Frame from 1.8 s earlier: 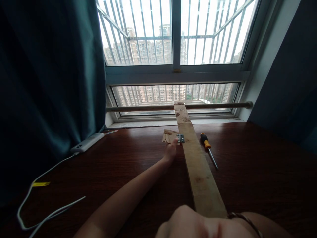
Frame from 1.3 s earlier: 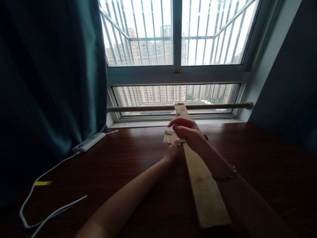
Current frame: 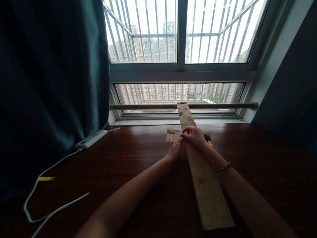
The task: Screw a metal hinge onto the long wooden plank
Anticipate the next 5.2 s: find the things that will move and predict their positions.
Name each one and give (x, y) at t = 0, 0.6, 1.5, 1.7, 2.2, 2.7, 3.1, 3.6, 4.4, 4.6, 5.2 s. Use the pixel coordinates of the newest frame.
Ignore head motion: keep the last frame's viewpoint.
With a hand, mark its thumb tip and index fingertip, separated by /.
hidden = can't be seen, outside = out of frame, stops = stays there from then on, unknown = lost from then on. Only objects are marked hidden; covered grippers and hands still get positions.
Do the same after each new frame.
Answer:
small wooden board: (173, 136) (174, 135) (173, 136) (173, 135) (174, 135) (173, 142) (165, 141) hidden hidden (120, 154) (120, 154)
small metal screws: hidden hidden hidden hidden hidden (186, 128) (188, 127) (190, 127) (177, 139) (174, 142) (172, 147)
left hand: (181, 137)/(183, 139) (182, 136)/(185, 142) (182, 136)/(183, 144) (182, 137)/(183, 143) (181, 137)/(183, 145) (180, 138)/(184, 148) (173, 142)/(175, 147) unknown
right hand: (182, 134)/(183, 133) (183, 133)/(183, 133) (182, 135)/(182, 134) (182, 134)/(182, 133) (182, 133)/(182, 131) (185, 128)/(186, 127) (188, 126)/(189, 126) (189, 126)/(190, 126) (187, 125)/(191, 127) (175, 135)/(179, 133) (172, 136)/(173, 138)

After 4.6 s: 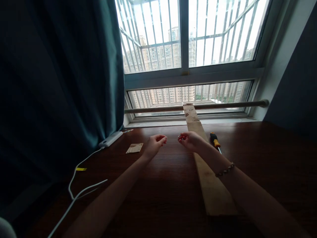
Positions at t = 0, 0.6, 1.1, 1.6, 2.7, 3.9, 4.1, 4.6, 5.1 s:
small metal screws: (180, 138) (178, 143) (181, 140) (181, 140) hidden (147, 149) (147, 149) (145, 154) hidden
left hand: (167, 137)/(167, 139) (176, 141)/(176, 144) (181, 141)/(178, 143) (181, 142)/(180, 142) (147, 147)/(144, 147) (179, 144)/(178, 146) (190, 141)/(190, 143) (144, 156)/(150, 152) (148, 151)/(149, 152)
right hand: (181, 133)/(184, 131) (179, 134)/(179, 136) (187, 131)/(182, 133) (187, 133)/(179, 133) (189, 130)/(180, 132) (208, 132)/(213, 132) (213, 141)/(220, 144) stops

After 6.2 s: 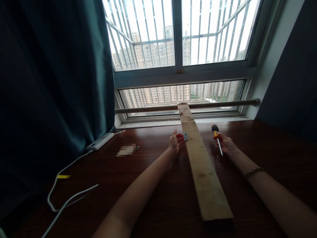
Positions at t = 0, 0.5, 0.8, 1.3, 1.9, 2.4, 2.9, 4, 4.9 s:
black and yellow screwdriver: (216, 136) (211, 106) (199, 112) (198, 113) (196, 112) (196, 113) (196, 111) (198, 112) (197, 114)
left hand: (176, 130)/(181, 135) (184, 131)/(188, 134) (187, 136)/(187, 136) stops
right hand: (216, 134)/(217, 136) (207, 104)/(209, 105) (193, 111)/(198, 112) (193, 111)/(197, 112) (192, 114)/(194, 114) (189, 113)/(196, 114) (192, 114)/(195, 111) (192, 110)/(200, 111) (192, 113)/(200, 111)

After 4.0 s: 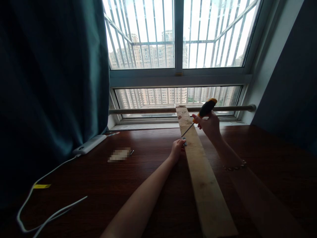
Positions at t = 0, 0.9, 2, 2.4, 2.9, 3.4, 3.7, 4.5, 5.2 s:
right hand: (193, 114)/(201, 116) (193, 116)/(201, 115) (191, 116)/(199, 115) (192, 117)/(199, 115) (191, 119)/(200, 114) (194, 117)/(201, 111) (195, 117)/(202, 109) (196, 117)/(203, 108) (198, 115)/(206, 102)

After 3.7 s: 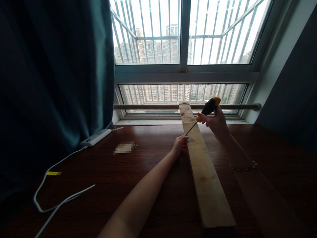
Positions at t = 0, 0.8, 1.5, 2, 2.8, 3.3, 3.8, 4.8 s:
right hand: (199, 114)/(206, 106) (200, 113)/(207, 105) (202, 111)/(210, 99) (204, 109)/(213, 99) (200, 114)/(208, 104) (198, 114)/(206, 104) (201, 114)/(208, 104) (199, 114)/(209, 101)

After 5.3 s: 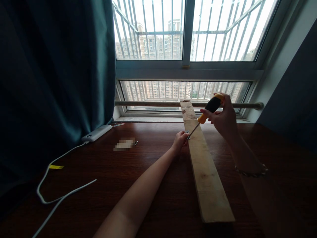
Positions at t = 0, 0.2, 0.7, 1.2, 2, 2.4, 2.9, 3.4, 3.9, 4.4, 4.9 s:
black and yellow screwdriver: hidden hidden (225, 116) (215, 140) (215, 148) stops
right hand: (204, 110)/(214, 95) (203, 109)/(214, 93) (220, 104)/(229, 95) (207, 135)/(209, 132) (205, 124)/(205, 123) (189, 138)/(189, 137) (189, 138)/(189, 136) (189, 137)/(189, 136) (189, 137)/(190, 136) (193, 128)/(194, 128) (188, 132)/(189, 131)

